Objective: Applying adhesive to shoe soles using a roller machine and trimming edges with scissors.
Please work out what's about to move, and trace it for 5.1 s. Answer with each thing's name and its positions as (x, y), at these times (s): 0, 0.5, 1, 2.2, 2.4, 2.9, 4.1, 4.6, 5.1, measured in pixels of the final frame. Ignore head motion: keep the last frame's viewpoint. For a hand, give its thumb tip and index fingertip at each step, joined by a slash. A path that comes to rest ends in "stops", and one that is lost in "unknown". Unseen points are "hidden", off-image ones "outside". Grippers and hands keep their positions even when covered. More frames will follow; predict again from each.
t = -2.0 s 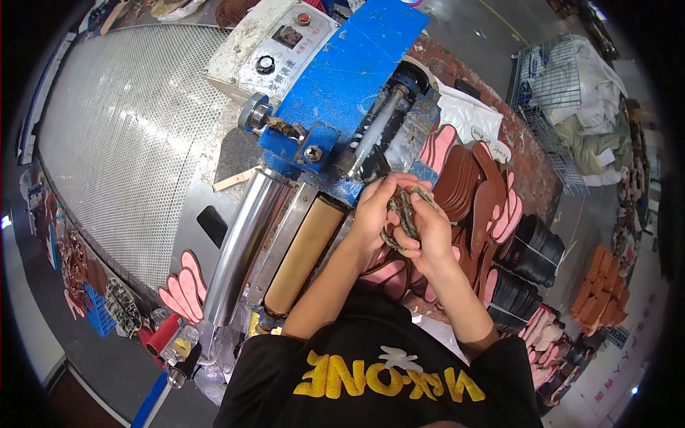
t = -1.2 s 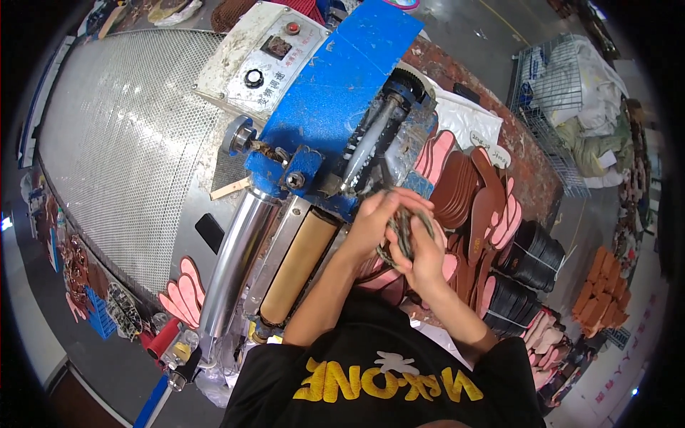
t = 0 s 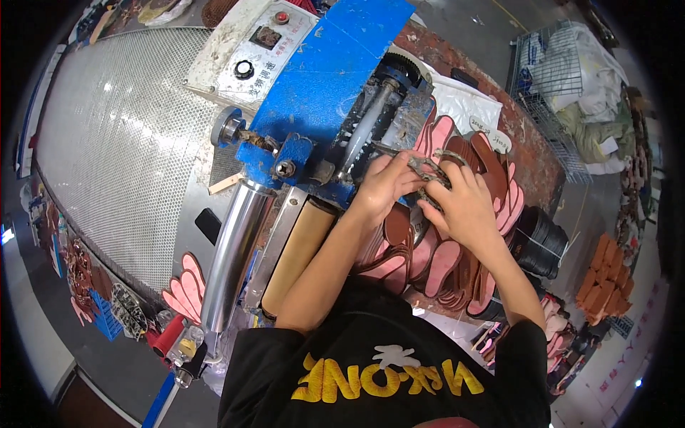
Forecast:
metal scissors with wrapped handles: (417, 166) (415, 160) (413, 158) (415, 158) (414, 158) (430, 149) stops
left hand: (405, 152)/(423, 156) (399, 148)/(421, 150) (398, 148)/(421, 147) (403, 156)/(419, 148) (408, 160)/(424, 148) (412, 137)/(429, 136) (424, 121)/(450, 127) (425, 121)/(452, 128) (428, 126)/(450, 132)
right hand: (428, 206)/(436, 188) (427, 198)/(428, 179) (423, 192)/(430, 178) (419, 189)/(428, 178) (420, 193)/(428, 180) (427, 179)/(439, 166) (424, 179)/(432, 160) (426, 180)/(434, 162) (424, 178)/(437, 172)

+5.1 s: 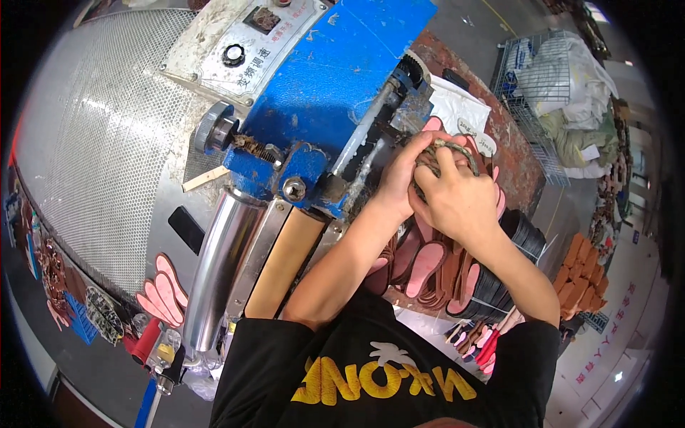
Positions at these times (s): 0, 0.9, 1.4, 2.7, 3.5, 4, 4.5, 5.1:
metal scissors with wrapped handles: (430, 154) (421, 167) (438, 204) (403, 203) (424, 197) (401, 179) (397, 169) (390, 151)
left hand: (428, 132)/(450, 140) (418, 143)/(439, 150) (437, 177)/(461, 187) (412, 226)/(413, 242) (395, 234)/(405, 245) (384, 188)/(397, 196) (381, 178)/(395, 187) (383, 174)/(394, 180)
right hand: (420, 186)/(435, 181) (411, 195)/(426, 194) (423, 238)/(438, 230) (422, 245)/(439, 213) (404, 255)/(438, 201) (396, 203)/(426, 175) (401, 204)/(419, 167) (406, 169)/(417, 152)

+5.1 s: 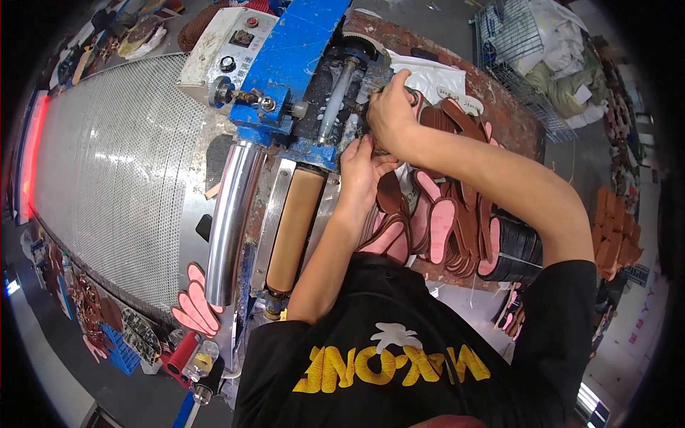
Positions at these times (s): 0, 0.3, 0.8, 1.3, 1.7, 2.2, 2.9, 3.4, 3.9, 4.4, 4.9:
metal scissors with wrapped handles: (370, 116) (370, 114) (378, 105) (450, 121) (421, 229) (411, 234) (411, 231) (410, 233) (432, 218) (398, 86) (390, 81)
left hand: (367, 133)/(379, 137) (376, 133)/(385, 140) (392, 149)/(399, 163) (407, 169)/(409, 169) (329, 114)/(337, 103) (322, 114)/(327, 103) (324, 105)/(320, 102) (323, 109)/(319, 107) (332, 112)/(326, 110) (406, 172)/(395, 172) (450, 190)/(438, 191)
right hand: (388, 126)/(394, 111) (385, 123)/(390, 123) (392, 93)/(397, 93) (467, 139)/(470, 128) (423, 237)/(428, 227) (413, 252)/(418, 241) (415, 248)/(419, 237) (414, 250)/(417, 239) (423, 232)/(424, 231) (422, 84)/(425, 83) (402, 75)/(406, 77)

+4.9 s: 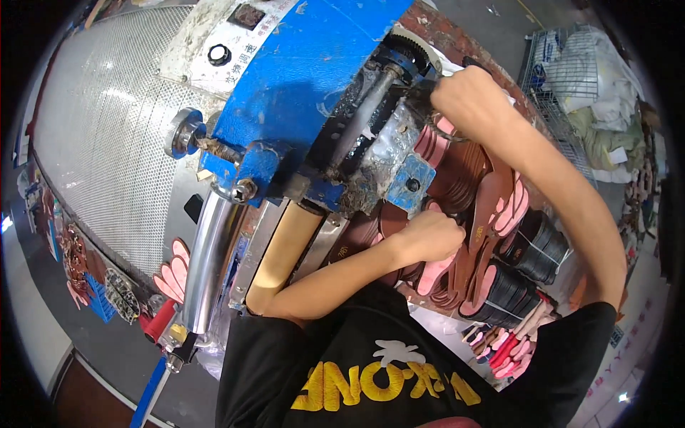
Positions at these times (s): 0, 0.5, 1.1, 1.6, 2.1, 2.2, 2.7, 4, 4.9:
metal scissors with wrapped handles: (433, 107) (435, 90) (435, 112) (433, 120) (448, 88) (438, 85) hidden (478, 219) (473, 301)
left hand: (458, 244)/(446, 240) (452, 243)/(448, 242) (450, 243)/(445, 241) (445, 250)/(440, 248) (446, 247)/(441, 245) (444, 246)/(440, 243) (440, 245)/(439, 240) (450, 236)/(446, 236) (437, 233)/(436, 230)
right hand: (451, 105)/(454, 108) (457, 97)/(459, 99) (452, 117)/(457, 113) (454, 124)/(457, 115) (491, 92)/(488, 84) (462, 73)/(463, 71) (397, 62)/(389, 55) (461, 228)/(466, 222) (471, 352)/(450, 291)

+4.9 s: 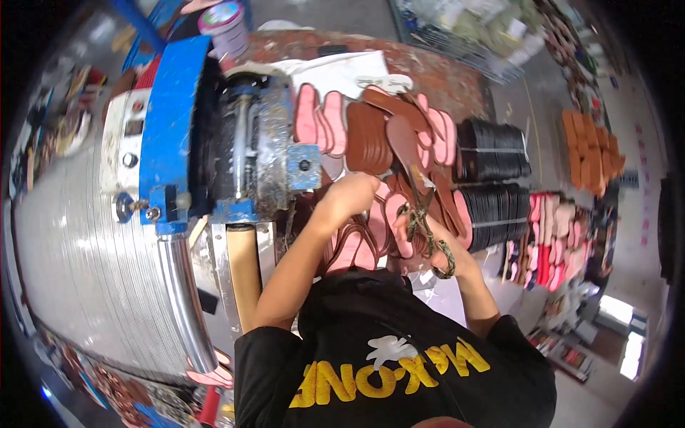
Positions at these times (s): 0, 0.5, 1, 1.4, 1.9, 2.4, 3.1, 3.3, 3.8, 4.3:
metal scissors with wrapped handles: (417, 217) (453, 292) (424, 292) (448, 277) (417, 291) (441, 259) (434, 267) (428, 264) (422, 260) (418, 268)
left hand: (373, 193)/(373, 192) (451, 266)/(463, 251) (434, 268)/(436, 262) (425, 250)/(427, 247) (405, 278)/(413, 269) (394, 285)/(399, 275) (379, 297)/(376, 279) (366, 301)/(365, 298) (311, 334)/(301, 337) (246, 332)/(236, 327)
right hand: (443, 260)/(400, 226) (480, 316)/(423, 295) (431, 298)/(413, 307) (428, 291)/(431, 287) (425, 287)/(430, 282) (428, 263)/(433, 265) (430, 272)/(431, 265) (423, 269)/(425, 257) (415, 268)/(418, 257) (414, 276)/(416, 260)

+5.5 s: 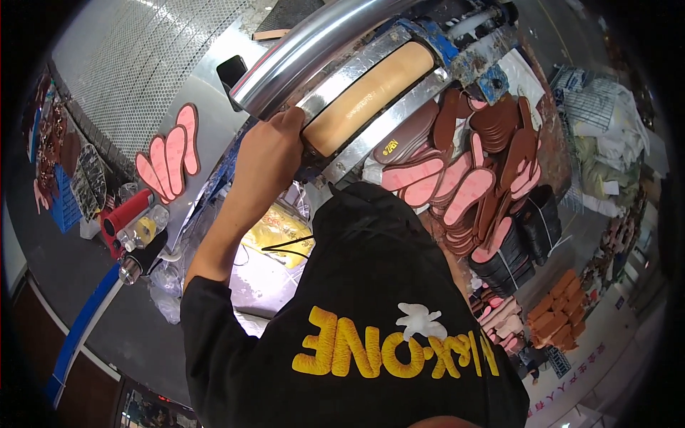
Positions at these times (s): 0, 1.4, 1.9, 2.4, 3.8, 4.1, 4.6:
metal scissors with wrapped handles: hidden (430, 226) (434, 227) (430, 224) (411, 223) (412, 222) (430, 198)
left hand: (293, 133)/(295, 125) (291, 140)/(297, 125) (282, 145)/(283, 136) (229, 141)/(235, 139) (235, 170)/(241, 170) (236, 173)/(237, 184) (227, 176)/(225, 175)
right hand: (441, 249)/(450, 242) (417, 238)/(425, 234) (420, 238)/(429, 235) (418, 235)/(426, 229) (397, 221)/(397, 220) (399, 225)/(408, 225) (417, 212)/(430, 198)

